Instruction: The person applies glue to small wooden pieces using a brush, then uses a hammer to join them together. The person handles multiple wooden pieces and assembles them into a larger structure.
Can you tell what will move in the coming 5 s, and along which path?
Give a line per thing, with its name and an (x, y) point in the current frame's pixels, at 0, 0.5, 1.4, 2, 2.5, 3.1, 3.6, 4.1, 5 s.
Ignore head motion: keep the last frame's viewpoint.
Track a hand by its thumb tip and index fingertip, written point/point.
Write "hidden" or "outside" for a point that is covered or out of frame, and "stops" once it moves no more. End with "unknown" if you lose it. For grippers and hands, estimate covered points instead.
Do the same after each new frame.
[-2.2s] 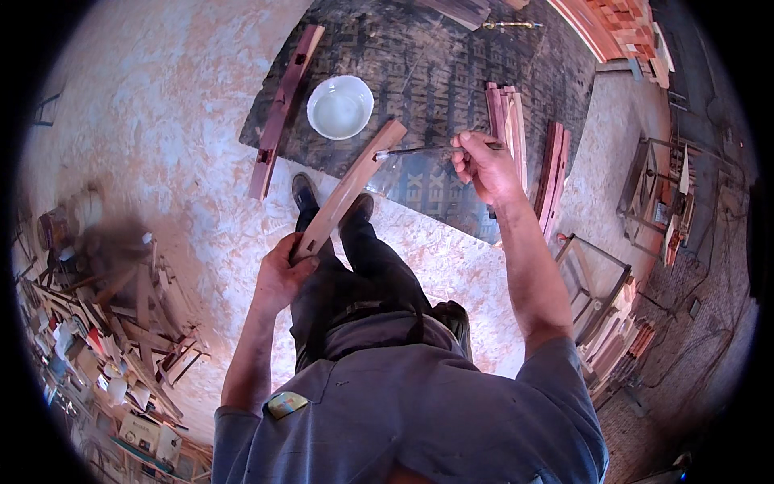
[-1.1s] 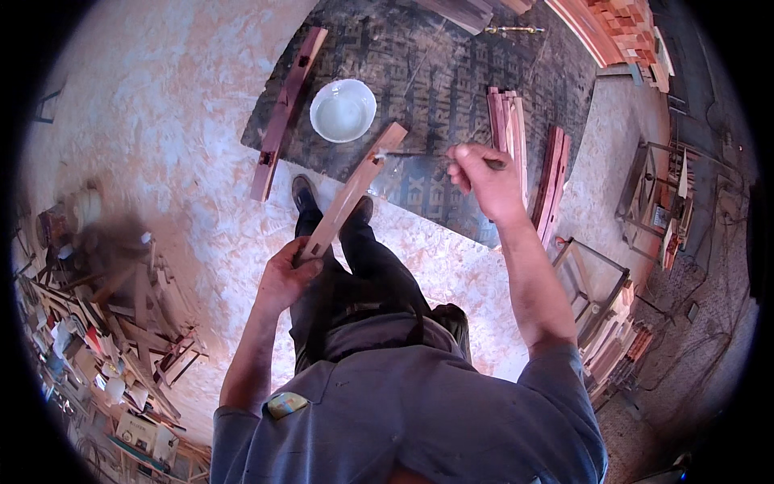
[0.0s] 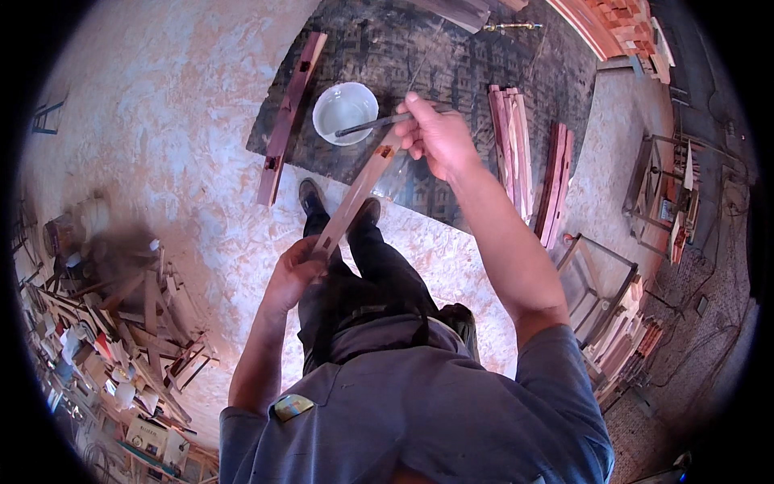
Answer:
light brown wooden rail with two mortises: (360, 190) (368, 177) (369, 180) (369, 176) (370, 173) (368, 151) (367, 133) (372, 134) (381, 139)
black-handled glue brush: (389, 120) (414, 207) (386, 239) (400, 231) (402, 235) (505, 204) (544, 239) (533, 220) (529, 222)
left hand: (321, 262)/(328, 243) (330, 253)/(332, 231) (335, 253)/(325, 229) (333, 252)/(335, 230) (331, 250)/(334, 230) (335, 227)/(339, 208) (333, 204)/(332, 195) (337, 235)/(337, 224) (423, 229)/(423, 218)
right hand: (412, 94)/(403, 111) (446, 177)/(437, 190) (386, 247)/(386, 240) (412, 235)/(408, 232) (415, 239)/(412, 235) (498, 234)/(497, 224) (507, 247)/(520, 240) (495, 231)/(511, 223) (485, 231)/(503, 222)

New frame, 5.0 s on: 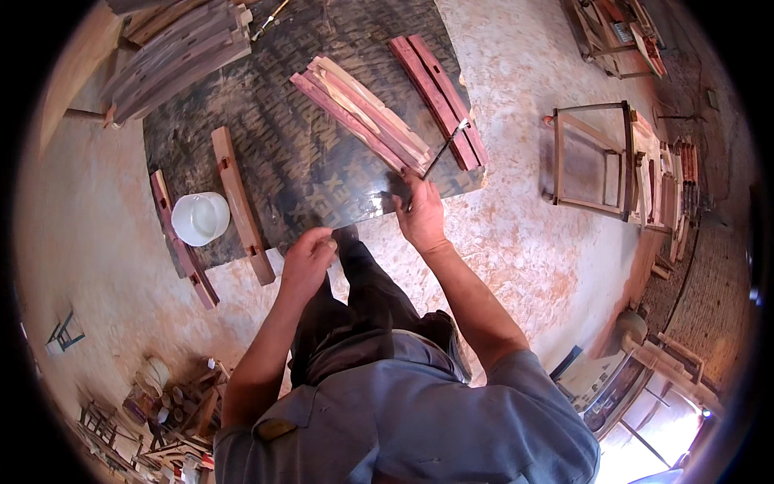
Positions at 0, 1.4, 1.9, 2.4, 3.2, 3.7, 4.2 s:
black-handled glue brush: (438, 157) (416, 151) (423, 163) (251, 193) (209, 208) (229, 206) (209, 227)
pink and cream wooden slat with tenons: (345, 125) (335, 143) (299, 200) (230, 304) (213, 314) (217, 308) (218, 302)
left hand: (330, 244)/(329, 233) (343, 186)/(347, 183) (313, 245)/(301, 239) (252, 332)/(251, 328) (241, 353)/(223, 346) (247, 346)/(237, 339) (244, 339)/(236, 329)
right hand: (399, 200)/(406, 179) (380, 206)/(380, 187) (403, 210)/(401, 191) (264, 194)/(260, 184) (215, 213)/(213, 206) (227, 184)/(234, 186) (216, 201)/(219, 206)

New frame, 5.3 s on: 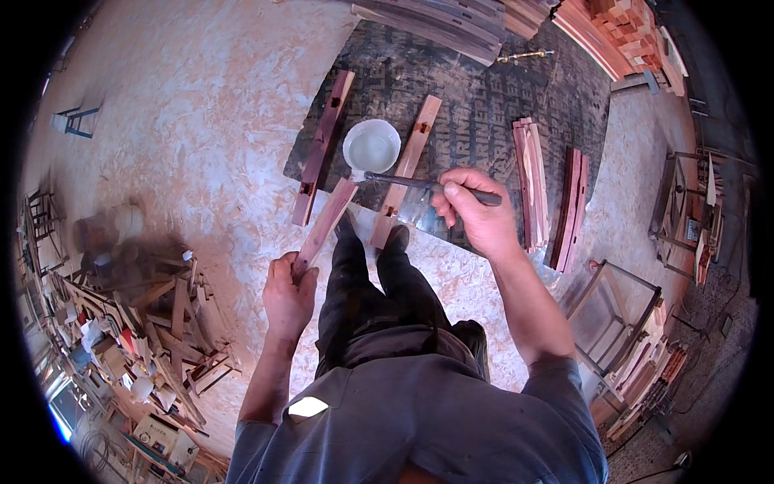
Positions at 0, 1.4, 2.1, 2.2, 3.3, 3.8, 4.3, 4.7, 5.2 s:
black-handled glue brush: (426, 185) (428, 199) (418, 222) (415, 224) (408, 244) (401, 252) (401, 253) (416, 256) (444, 228)
pink and cream wooden slat with tenons: (323, 227) (313, 249) (222, 233) (226, 229) (243, 233) (239, 236) (233, 238) (241, 241) (242, 258)
left hand: (312, 272)/(298, 259) (301, 270)/(296, 248) (219, 229)/(223, 221) (219, 228)/(224, 220) (237, 226)/(244, 226) (244, 231)/(244, 225) (249, 239)/(239, 215) (260, 250)/(244, 220) (265, 265)/(245, 244)
right hand: (446, 183)/(440, 181) (444, 201)/(439, 198) (472, 232)/(458, 219) (468, 236)/(456, 224) (429, 260)/(424, 253) (410, 279)/(409, 261) (420, 276)/(414, 261) (426, 270)/(421, 260) (459, 234)/(450, 234)

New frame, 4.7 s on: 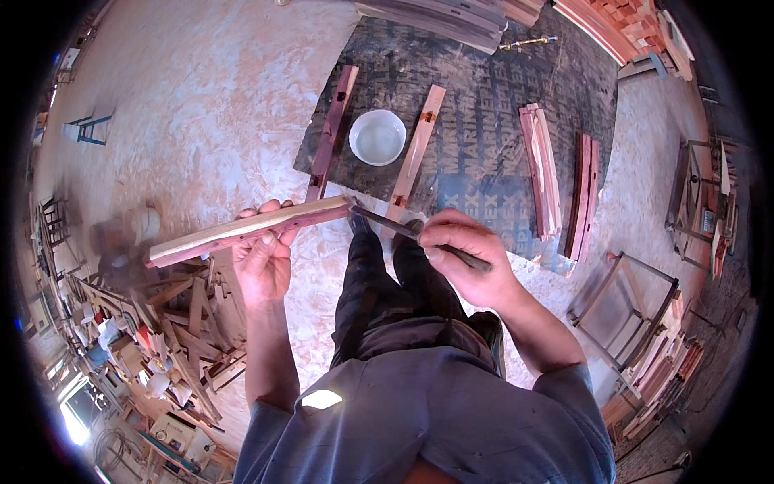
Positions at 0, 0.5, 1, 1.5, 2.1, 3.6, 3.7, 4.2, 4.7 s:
black-handled glue brush: (417, 236) (444, 208) (447, 180) (401, 132) (418, 138) stops
pink and cream wooden slat with tenons: (250, 230) (251, 245) (246, 251) (251, 242) (384, 198) (701, 173) (709, 172) (686, 138) (694, 162)
left hand: (268, 238)/(253, 210) (273, 252)/(254, 232) (272, 255)/(260, 236) (248, 255)/(242, 218) (344, 194)/(343, 145) (701, 182)/(699, 168) (708, 181)/(706, 168) (684, 145)/(684, 138) (692, 168)/(692, 162)
right hand: (431, 254)/(425, 243) (463, 217)/(454, 217) (462, 175)/(450, 185) (402, 122)/(409, 121) (518, 265)/(506, 262) (666, 287)/(662, 286) (669, 273)/(666, 271) (692, 266)/(689, 266) (712, 275)/(711, 276)

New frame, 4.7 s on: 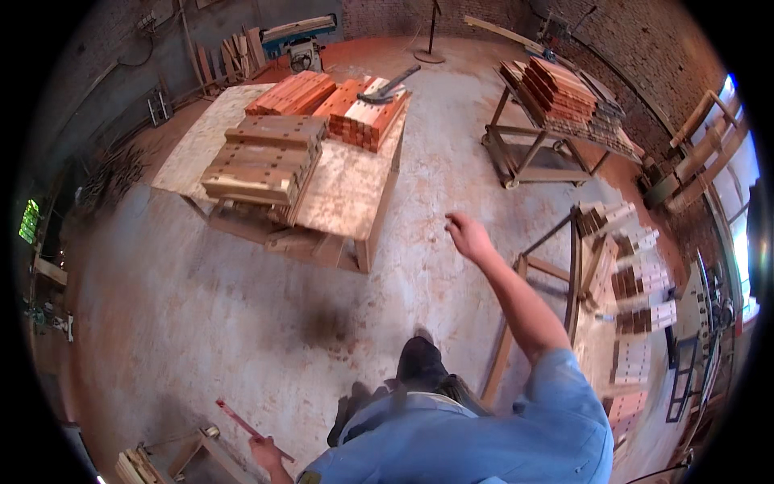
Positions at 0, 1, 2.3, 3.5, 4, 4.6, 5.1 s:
pink and cream wooden slat with tenons: (254, 431) (310, 400) outside hidden hidden hidden hidden
black claw hammer: (391, 85) (390, 94) (278, 408) outside outside outside outside
left hand: (271, 441)/(260, 439) (317, 382)/(315, 388) outside unknown
right hand: (450, 226)/(450, 217) (398, 83)/(392, 82) (294, 417)/(291, 409) outside outside outside outside

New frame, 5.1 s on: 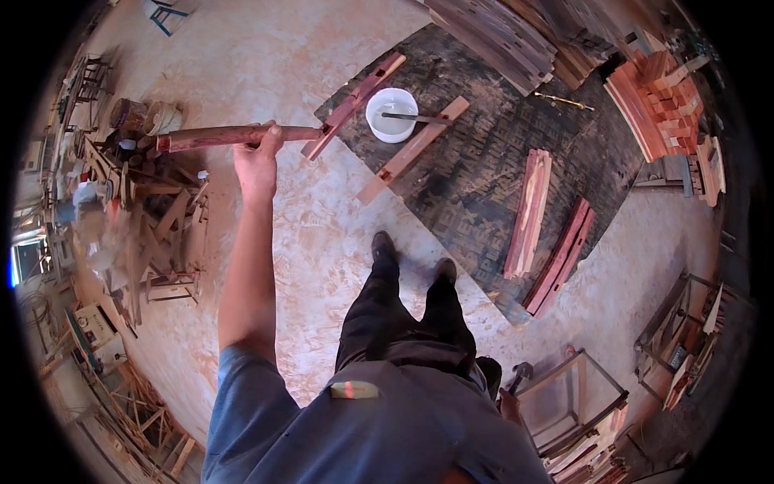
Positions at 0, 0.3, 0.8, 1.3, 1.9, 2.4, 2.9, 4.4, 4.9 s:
pink and cream wooden slat with tenons: (238, 136) (228, 112) (321, 129) (246, 227) (285, 272) (317, 255) (320, 250) (306, 267) (312, 265)
dark purple wooden rail with two mortises: (352, 103) (352, 103) (352, 103) (298, 172) (304, 257) (330, 241) (334, 240) (327, 244) (327, 244)
black claw hammer: (513, 390) (492, 392) (491, 381) (496, 380) (457, 329) (397, 222) (389, 226) (389, 219) (343, 231)
left hand: (273, 129)/(265, 126) (259, 122)/(252, 118) (315, 158)/(304, 152) (274, 234)/(270, 232) (293, 288)/(290, 288) (315, 266)/(312, 264) (314, 264)/(312, 261) (316, 262)/(311, 257) (319, 262)/(315, 255)
right hand: (501, 387)/(503, 395) (477, 392)/(479, 399) (478, 384)/(477, 388) (482, 378)/(485, 385) (439, 318)/(448, 323) (386, 225)/(395, 225) (377, 223)/(383, 223) (379, 219)/(385, 218) (345, 241)/(347, 235)

